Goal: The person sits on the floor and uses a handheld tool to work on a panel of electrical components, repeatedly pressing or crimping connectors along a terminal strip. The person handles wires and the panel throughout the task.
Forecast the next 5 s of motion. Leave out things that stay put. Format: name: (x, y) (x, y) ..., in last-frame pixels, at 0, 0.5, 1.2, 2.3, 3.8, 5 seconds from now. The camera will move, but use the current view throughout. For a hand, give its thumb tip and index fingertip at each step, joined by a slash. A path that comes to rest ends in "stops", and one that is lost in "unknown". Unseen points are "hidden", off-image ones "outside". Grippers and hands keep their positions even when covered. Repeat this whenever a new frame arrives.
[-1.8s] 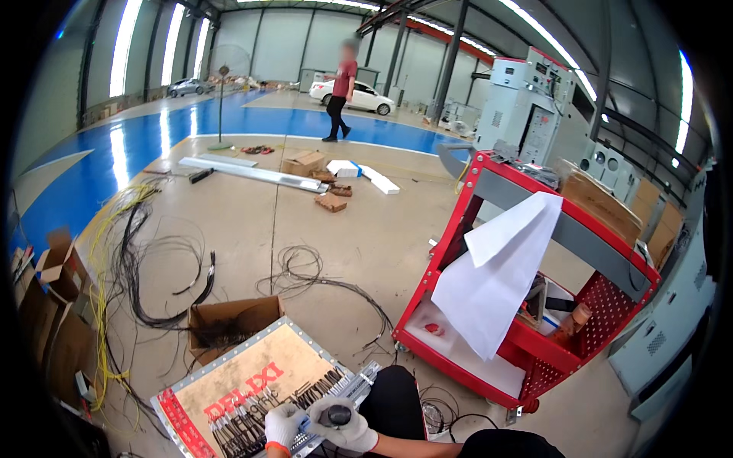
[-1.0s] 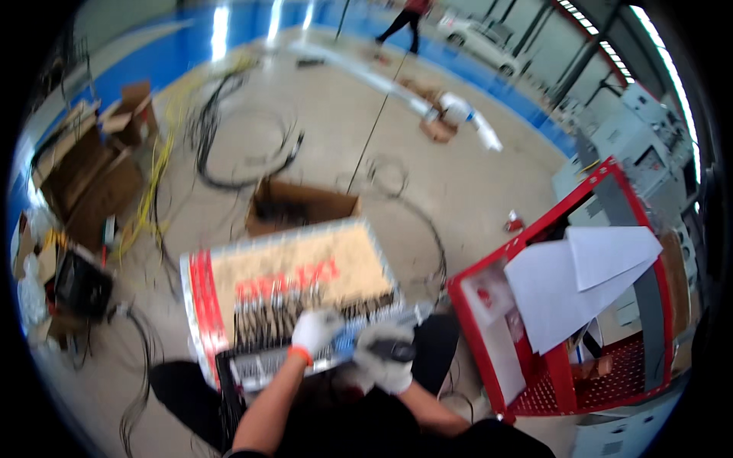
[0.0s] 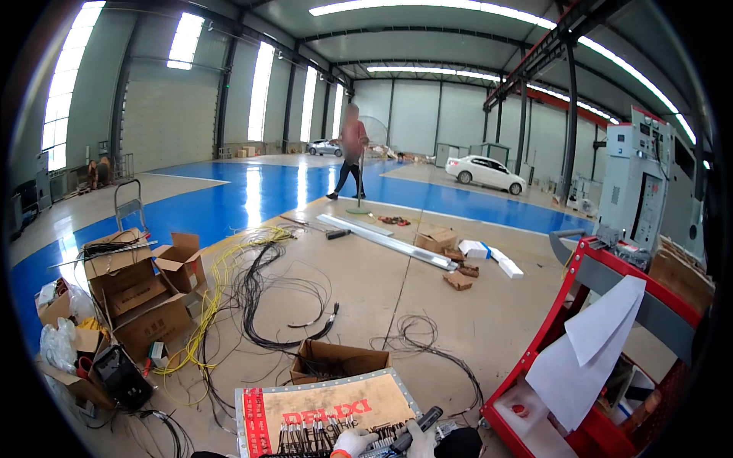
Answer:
dark grey electric screwdriver: (415, 431) (431, 415) (428, 420) (423, 427) hidden hidden
terminal strip with black wire harness: (372, 450) hidden hidden (339, 456) outside outside
left hand: (374, 435)/(372, 436) (376, 431)/(364, 432) (297, 452)/(282, 447) outside/(263, 446) outside outside
right hand: (409, 423)/(411, 420) (406, 426)/(412, 420) (407, 425)/(422, 422) (411, 422)/(420, 416) (408, 412)/(419, 410) (404, 416)/(430, 406)

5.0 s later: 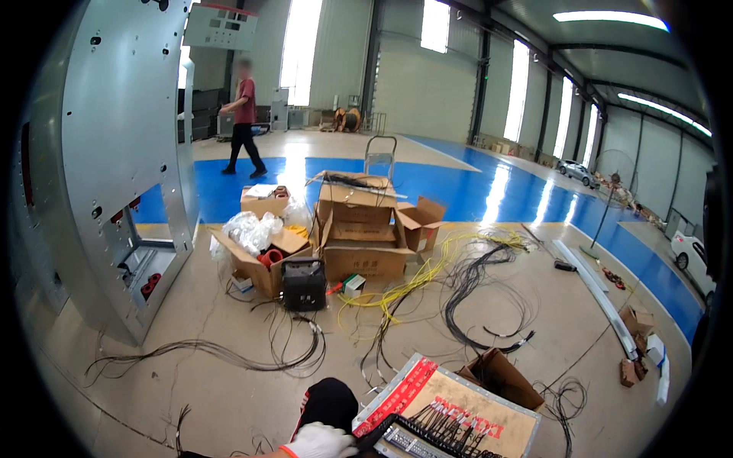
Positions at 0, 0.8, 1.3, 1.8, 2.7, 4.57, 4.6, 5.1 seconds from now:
terminal strip with black wire harness: (418, 448) (444, 454) outside outside outside outside stops
left hand: (357, 450)/(346, 446) (388, 426)/(396, 410) (383, 433)/(407, 410) (384, 434)/(405, 411) (474, 442)/(470, 441) (484, 442)/(484, 446) (483, 443)/(483, 445) (480, 452)/(485, 440)
right hand: outside outside outside (500, 456)/outside outside stops

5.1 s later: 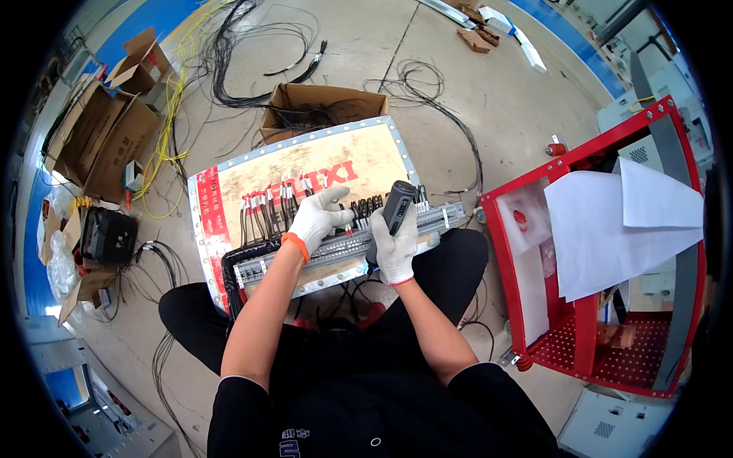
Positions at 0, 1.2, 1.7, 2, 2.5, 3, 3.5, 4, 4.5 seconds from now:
dark grey electric screwdriver: (391, 215) (390, 217) (391, 216) (390, 215) (415, 229) (404, 240) (394, 255) (386, 269) (380, 268)
left hand: (353, 213)/(347, 192) (346, 220)/(344, 202) (347, 223)/(347, 213) (348, 222)/(341, 217) (344, 215)/(340, 198) (341, 214)/(345, 202) (347, 223)/(346, 208) (351, 216)/(351, 207) (352, 221)/(354, 201)
right hand: (377, 215)/(389, 207) (374, 218)/(387, 209) (374, 219)/(386, 211) (373, 216)/(386, 208) (395, 221)/(407, 211) (378, 231)/(388, 227) (364, 265)/(399, 233) (363, 284)/(398, 253) (352, 274)/(386, 251)

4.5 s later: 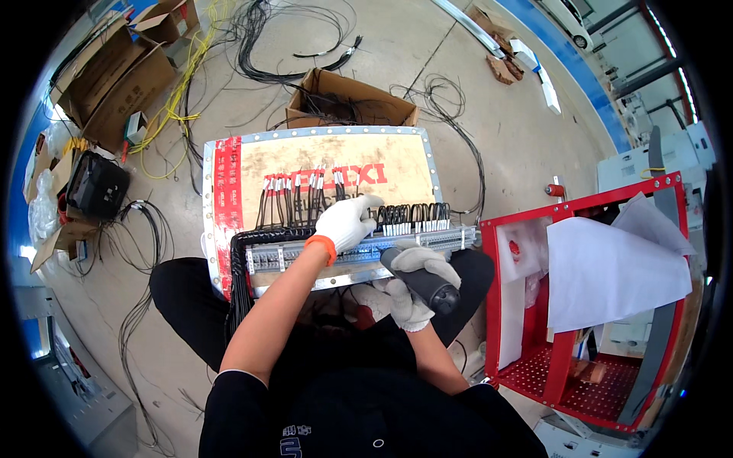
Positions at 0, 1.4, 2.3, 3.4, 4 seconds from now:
dark grey electric screwdriver: (419, 278) (459, 236) (436, 236) (447, 262) (443, 270)
left hand: (372, 223)/(377, 203) (369, 204)/(361, 191) (362, 208)/(357, 217) (364, 219)/(356, 219) (367, 220)/(358, 218)
right hand: (387, 279)/(429, 263) (466, 219)/(471, 213) (439, 220)/(442, 216) (431, 260)/(459, 241) (432, 273)/(450, 245)

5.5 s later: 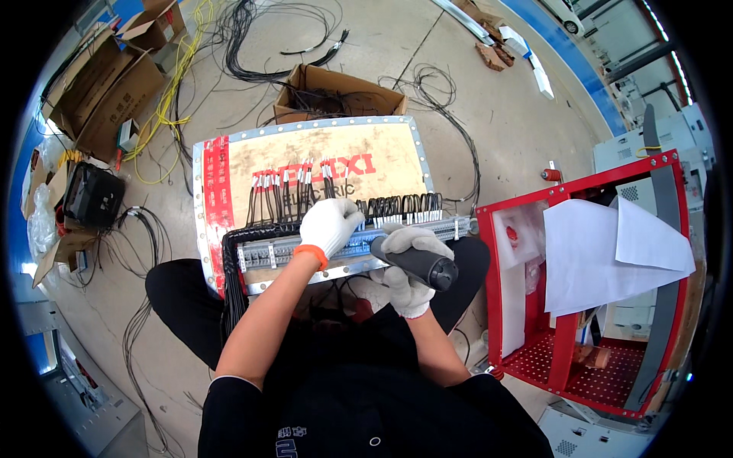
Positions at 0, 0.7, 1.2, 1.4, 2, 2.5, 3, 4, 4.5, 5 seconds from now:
dark grey electric screwdriver: (412, 261) (411, 250) (422, 235) (452, 218) (414, 224) stops
left hand: (360, 216)/(353, 218) (363, 216)/(350, 216) (363, 216)/(349, 216) (360, 215)/(351, 214) (337, 184)/(341, 192) (341, 189)/(343, 194) (346, 196)/(349, 203) (354, 201)/(348, 211) (348, 209)/(340, 214) (347, 212)/(338, 215)
right hand: (383, 274)/(417, 238) (372, 258)/(408, 230) (387, 237)/(412, 217) (460, 202)/(463, 197) (399, 217)/(412, 212) (398, 216)/(409, 213) (396, 218)/(408, 214) stops

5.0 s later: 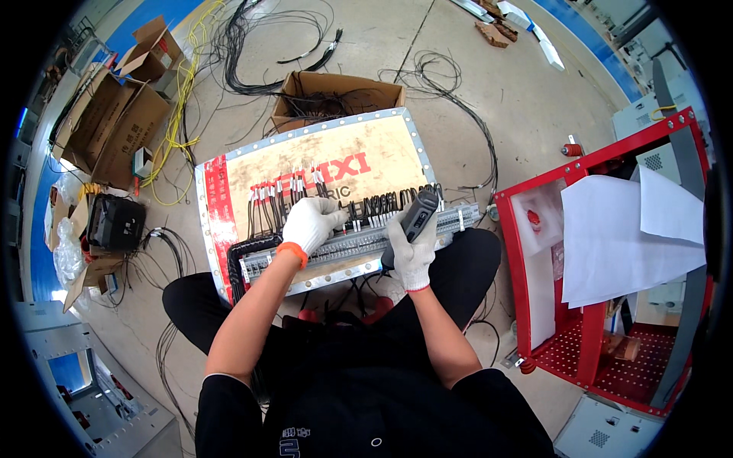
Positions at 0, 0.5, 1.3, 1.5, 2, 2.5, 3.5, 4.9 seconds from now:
dark grey electric screwdriver: (410, 224) (429, 245) (399, 259) (385, 267) (381, 260) (376, 266) (377, 255) (430, 224)
left hand: (345, 215)/(339, 219) (342, 210)/(335, 216) (343, 211)/(336, 211) (345, 210)/(340, 211) (348, 210)/(344, 210) (349, 213)/(344, 218) (351, 218)/(344, 222) (351, 214)/(344, 204)
right hand: (391, 221)/(407, 211) (410, 241)/(441, 222) (367, 265)/(407, 239) (351, 287)/(382, 242) (356, 279)/(382, 241) (351, 286)/(385, 245) (342, 270)/(373, 234) (427, 209)/(435, 199)

